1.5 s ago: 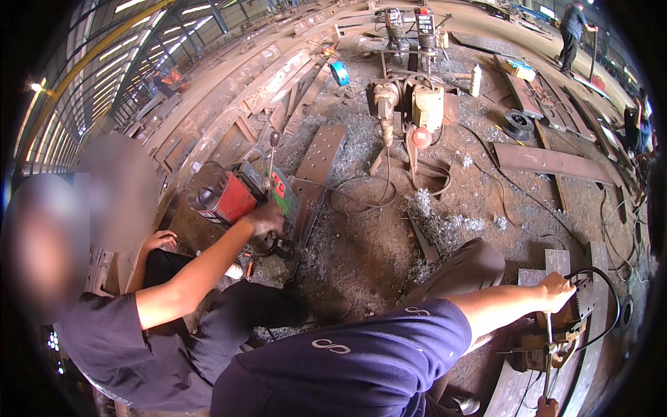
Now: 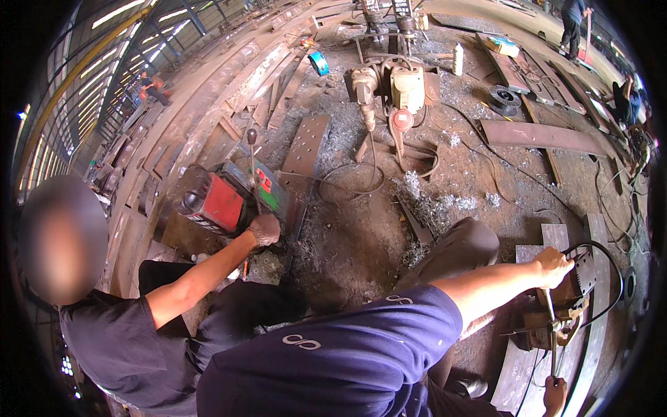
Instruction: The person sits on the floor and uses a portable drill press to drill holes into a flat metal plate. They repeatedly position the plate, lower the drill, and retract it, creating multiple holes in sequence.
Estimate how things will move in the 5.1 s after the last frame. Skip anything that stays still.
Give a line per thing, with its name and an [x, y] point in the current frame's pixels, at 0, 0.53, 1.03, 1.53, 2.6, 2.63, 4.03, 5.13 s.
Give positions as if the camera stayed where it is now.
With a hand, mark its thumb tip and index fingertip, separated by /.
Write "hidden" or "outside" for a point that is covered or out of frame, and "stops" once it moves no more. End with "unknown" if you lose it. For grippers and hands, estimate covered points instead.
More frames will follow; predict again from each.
yellow portable drill press: [558, 308] [556, 305] [556, 302] [570, 301] [567, 305] [566, 306] [567, 305] [580, 293]
left hand: [558, 273]/[563, 264] [557, 273]/[562, 264] [558, 272]/[559, 267] [560, 271]/[560, 264] [555, 269]/[561, 257] [555, 269]/[561, 256] [554, 267]/[558, 256] [494, 381]/[520, 368]
right hand: [550, 378]/[554, 382] [551, 379]/[555, 384] [549, 380]/[553, 384] [548, 379]/[552, 384] [547, 379]/[551, 383] [548, 379]/[551, 383] [550, 376]/[554, 381] [569, 360]/[594, 347]

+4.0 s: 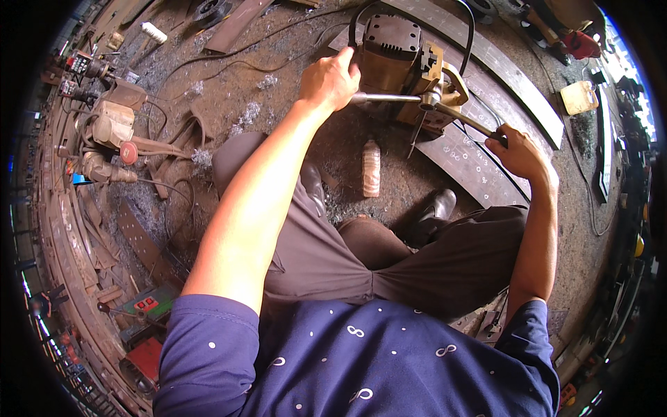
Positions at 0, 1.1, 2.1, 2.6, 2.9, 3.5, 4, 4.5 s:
yellow portable drill press: [409, 78] [401, 55] [412, 64] [409, 67] [418, 68] [416, 63] [395, 59] [392, 59]
flat metal strip: hidden [303, 142] [303, 142] [303, 142] [301, 145] [293, 149] [317, 155] [394, 126]
left hand: [356, 65]/[348, 53] [447, 187]/[455, 154] [438, 126]/[429, 129] [374, 171]/[366, 177] [335, 177]/[315, 180] [330, 172]/[330, 175] [322, 175]/[327, 178] [362, 141]/[365, 150]
right hand: [489, 141]/[499, 138] [486, 124]/[502, 82] [475, 159]/[484, 128] [474, 156]/[476, 140] [465, 159]/[466, 149] [443, 154]/[448, 148] [438, 152]/[441, 142] [435, 151]/[439, 146]

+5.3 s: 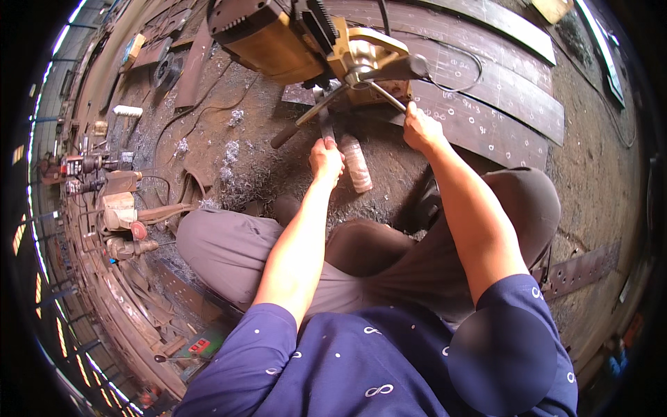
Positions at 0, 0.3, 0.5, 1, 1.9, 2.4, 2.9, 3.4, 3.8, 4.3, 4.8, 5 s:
yellow portable drill press: [318, 52] [326, 49] [335, 50] [346, 48] [351, 44] [354, 42] [356, 43] [358, 43] [357, 39] [359, 37] [355, 43] [348, 40]
flat metal strip: [324, 118] [317, 120] [315, 128] [280, 126] [303, 112] [305, 111] [279, 138] [310, 112] [305, 124] [327, 141] [322, 203] [316, 189]
left hand: [328, 135]/[334, 144] [331, 139]/[338, 148] [337, 142]/[343, 152] [330, 139]/[338, 145] [333, 131]/[339, 141] [340, 134]/[347, 143] [320, 144]/[328, 150] [340, 137]/[347, 147] [332, 140]/[338, 148] [336, 158]/[335, 165] [324, 173]/[321, 171] [271, 97]/[288, 103]
right hand: [409, 121]/[411, 114] [412, 123]/[414, 114] [414, 123]/[417, 113] [413, 120]/[420, 114] [413, 121]/[420, 115] [414, 120]/[421, 114] [413, 119]/[421, 113] [415, 121]/[422, 116] [414, 120]/[421, 114] [416, 120]/[423, 113] [446, 113]/[450, 106] [430, 132]/[433, 127]

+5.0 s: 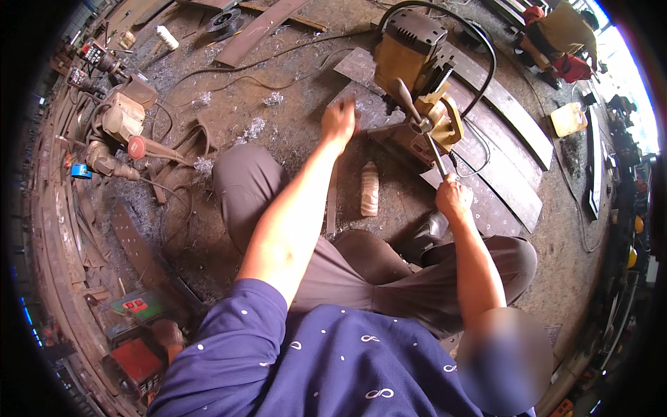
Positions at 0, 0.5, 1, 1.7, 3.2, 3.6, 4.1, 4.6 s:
yellow portable drill press: [419, 89] [433, 94] [441, 99] [448, 95] [448, 107] [446, 110] stops
left hand: [351, 98]/[353, 111] [422, 83]/[405, 94] [406, 75]/[392, 78] [421, 57]/[397, 63] [420, 57]/[413, 63] [401, 66]/[385, 66] [393, 64]/[384, 59] [420, 80]/[429, 52]
right hand: [446, 185]/[449, 183] [468, 185]/[468, 178] [475, 187]/[475, 182] [459, 188]/[460, 183] [485, 169]/[488, 185] [524, 181]/[512, 179] [460, 179]/[466, 177] [475, 178]/[482, 179]

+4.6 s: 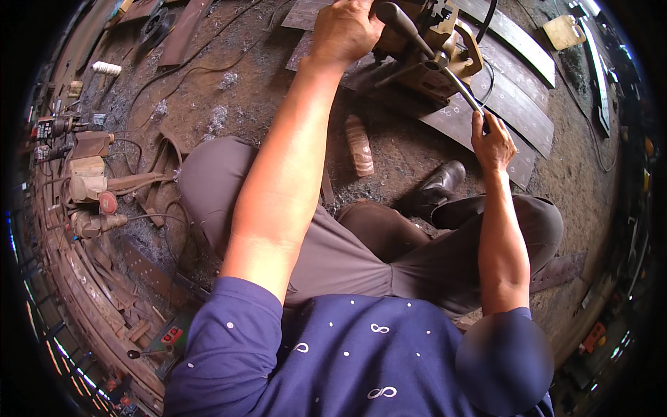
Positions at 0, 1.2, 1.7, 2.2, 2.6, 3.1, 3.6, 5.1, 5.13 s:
yellow portable drill press: [422, 44] [424, 44] [423, 45] [424, 49] [426, 57] [431, 57] [430, 55] [420, 41] [421, 41]
left hand: [375, 11]/outside [384, 17]/outside [383, 17]/outside [419, 100]/[410, 99] [444, 93]/[426, 97] [445, 94]/[432, 89] [446, 93]/[434, 86] outside outside
right hand: [477, 115]/[485, 113] [480, 113]/[487, 111] [478, 113]/[486, 111] [480, 113]/[487, 111] [479, 114]/[487, 111] [479, 115]/[487, 111] [480, 115]/[488, 112] [344, 155]/[367, 149] [344, 156]/[367, 149]

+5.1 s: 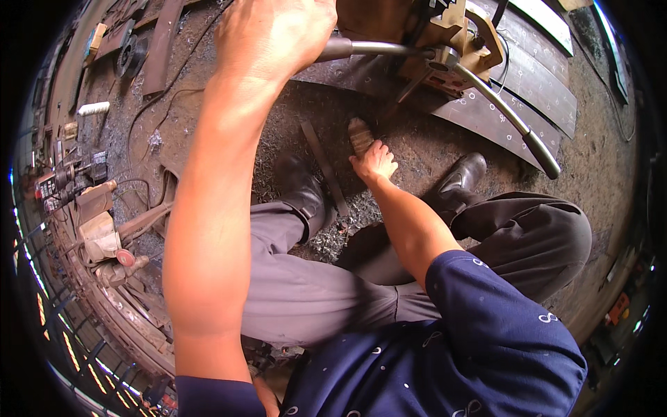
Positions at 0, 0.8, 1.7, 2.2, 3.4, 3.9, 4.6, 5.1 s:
yellow portable drill press: [422, 36] [427, 27] [426, 17] [436, 10] [426, 11] [424, 13] stops
small ribbed plastic bottle: [363, 144] [363, 125] [374, 153] [377, 159] stops
left hand: outside outside outside outside [308, 8]/[288, 14] [308, 9]/[287, 15] [301, 13]/[287, 17] [311, 16]/[307, 16]
right hand: [353, 158]/[377, 147] [351, 131]/[375, 127] [374, 159]/[387, 155] [521, 119]/[535, 109] [520, 141]/[533, 137] [522, 139]/[536, 137] [526, 140]/[539, 135] [534, 138]/[543, 129]

